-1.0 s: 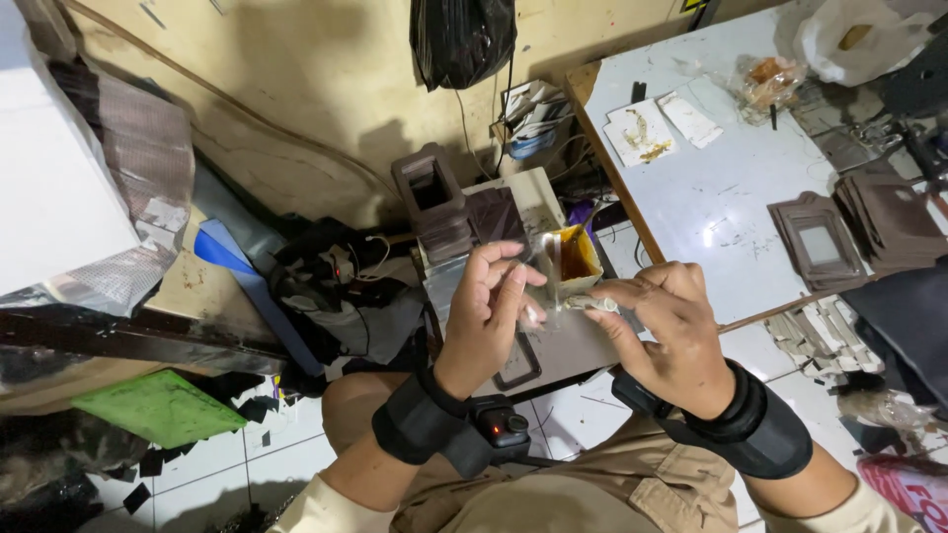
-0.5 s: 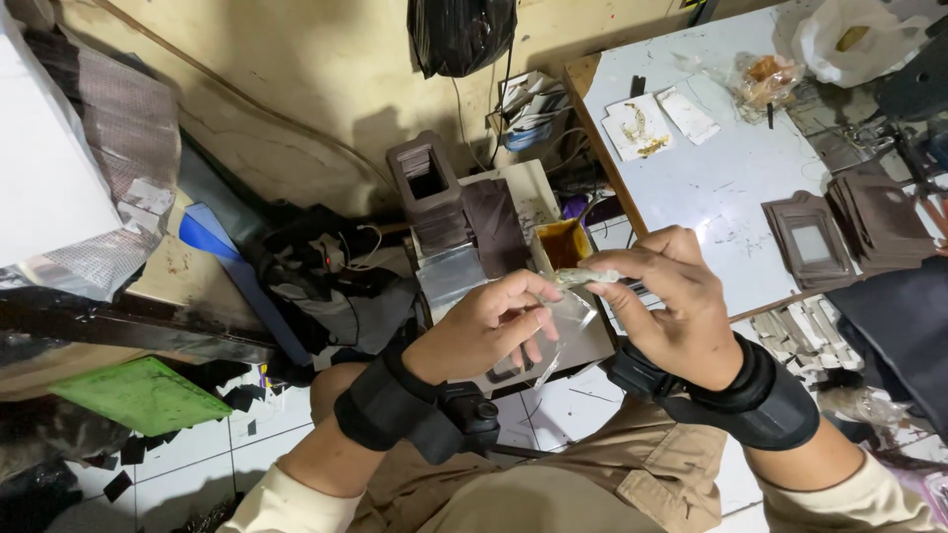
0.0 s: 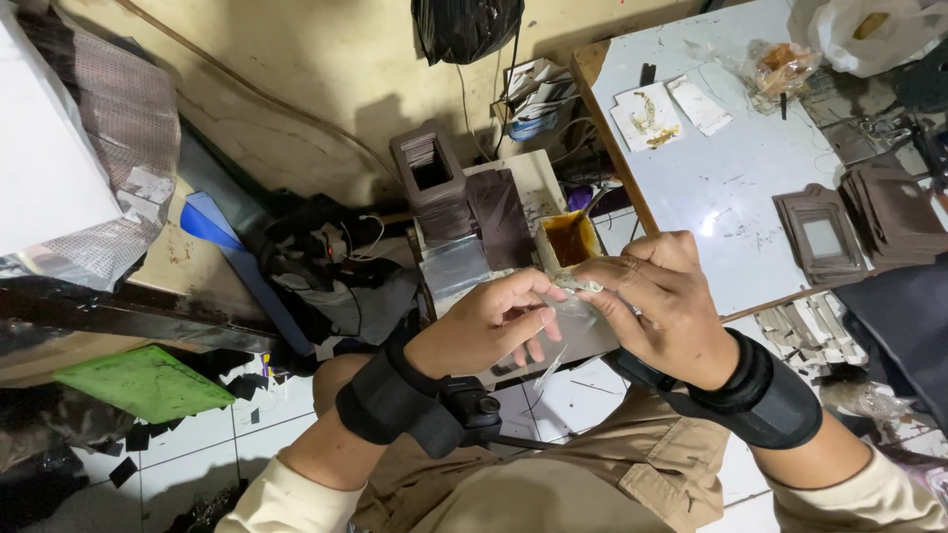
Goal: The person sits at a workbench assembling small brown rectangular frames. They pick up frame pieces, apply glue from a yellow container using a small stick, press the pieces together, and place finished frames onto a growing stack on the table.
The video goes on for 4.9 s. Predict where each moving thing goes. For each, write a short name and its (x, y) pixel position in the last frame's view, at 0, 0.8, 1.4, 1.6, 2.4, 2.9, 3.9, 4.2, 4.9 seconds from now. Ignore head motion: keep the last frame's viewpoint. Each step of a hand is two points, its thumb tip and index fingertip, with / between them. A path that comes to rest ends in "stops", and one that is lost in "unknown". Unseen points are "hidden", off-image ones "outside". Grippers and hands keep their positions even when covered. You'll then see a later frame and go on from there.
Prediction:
clear plastic sheet: (551, 332) (537, 320) (468, 257) (463, 255) (502, 276) (528, 299) (520, 269) (513, 269) (509, 273)
small whitish glue applicator stick: (578, 284) (590, 296) (577, 234) (571, 236) (584, 239) (547, 253) (585, 265) (589, 248) (566, 272)
left hand: (547, 315)/(563, 299) (525, 304)/(542, 286) (476, 280)/(456, 250) (477, 277)/(468, 265) (502, 307)/(516, 268) (513, 323)/(536, 281) (508, 298)/(513, 254) (517, 293)/(508, 248) (518, 282)/(506, 238)
right hand: (581, 290)/(574, 276) (605, 301)/(594, 291) (578, 236)/(577, 227) (570, 241)/(568, 230) (592, 235)/(588, 222) (552, 256)/(550, 235) (593, 274)/(591, 258) (595, 254)/(599, 236) (570, 277)/(572, 263)

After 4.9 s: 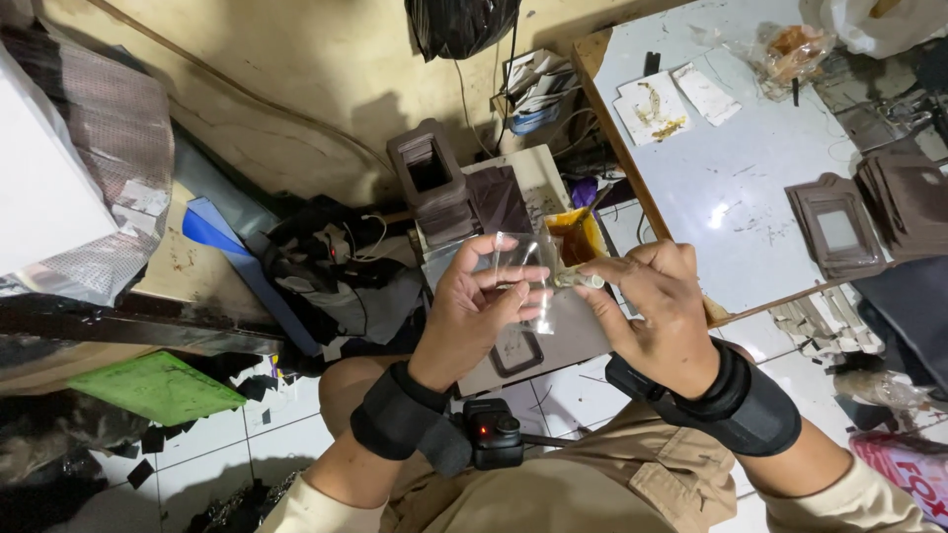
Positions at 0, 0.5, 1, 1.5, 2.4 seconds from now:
small whitish glue applicator stick: (576, 278) (568, 317) (579, 302) (581, 300) (577, 316)
left hand: (527, 288)/(514, 242) (521, 277)/(505, 230) (525, 285)/(508, 237) (523, 286)/(509, 239) (516, 278)/(499, 229)
right hand: (581, 284)/(583, 270) (575, 323)/(569, 312) (586, 307)/(583, 294) (591, 305)/(581, 292) (584, 323)/(582, 310)

